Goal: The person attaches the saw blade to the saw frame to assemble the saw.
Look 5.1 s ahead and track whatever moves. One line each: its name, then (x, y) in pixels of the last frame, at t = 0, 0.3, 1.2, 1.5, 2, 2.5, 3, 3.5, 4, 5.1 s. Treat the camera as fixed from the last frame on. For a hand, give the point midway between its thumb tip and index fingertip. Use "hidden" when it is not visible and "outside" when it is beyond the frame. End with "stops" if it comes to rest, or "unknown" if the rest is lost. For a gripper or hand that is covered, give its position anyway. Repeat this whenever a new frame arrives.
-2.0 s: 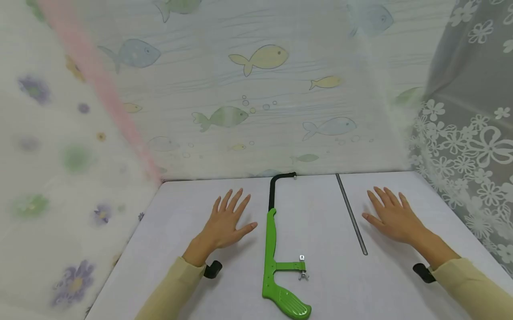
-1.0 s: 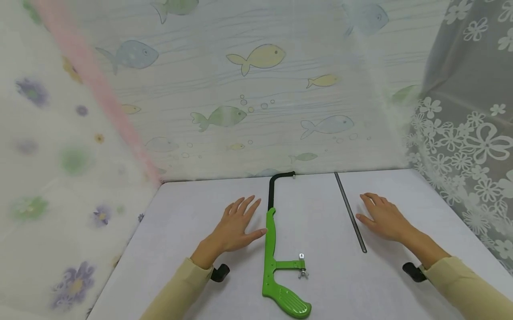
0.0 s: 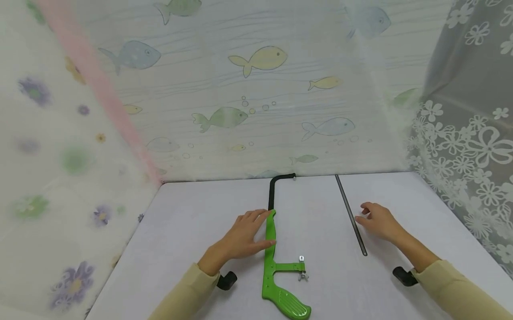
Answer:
thin metal saw blade: (351, 215) (351, 215) (351, 215) (350, 214) (349, 214) (349, 214) (349, 214) (349, 214) (346, 217) (317, 216)
left hand: (271, 226) (275, 230) (284, 247) (287, 254) (292, 264) (292, 268) stops
right hand: (356, 213) (355, 215) (353, 221) (353, 223) (353, 222) (352, 221) (352, 221) (351, 220) (347, 223) (317, 222)

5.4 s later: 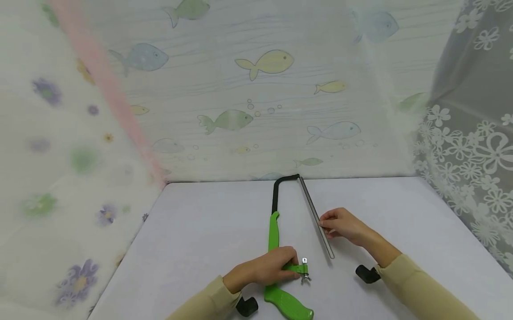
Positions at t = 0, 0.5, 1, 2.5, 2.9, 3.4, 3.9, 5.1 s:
thin metal saw blade: (317, 218) (314, 217) (312, 218) (304, 219) stops
right hand: (316, 223) (311, 223) (312, 228) (303, 231) (301, 231) (300, 230) (300, 232) (308, 280)

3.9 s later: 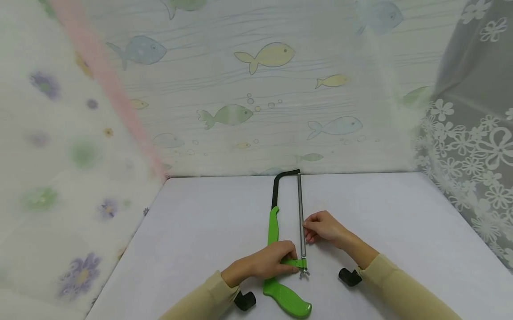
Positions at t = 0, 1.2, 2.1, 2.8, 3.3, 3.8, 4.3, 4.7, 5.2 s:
right hand: (300, 227) (306, 273) (305, 280) (306, 277) (303, 283) (303, 280) (305, 278) (305, 278) (301, 281)

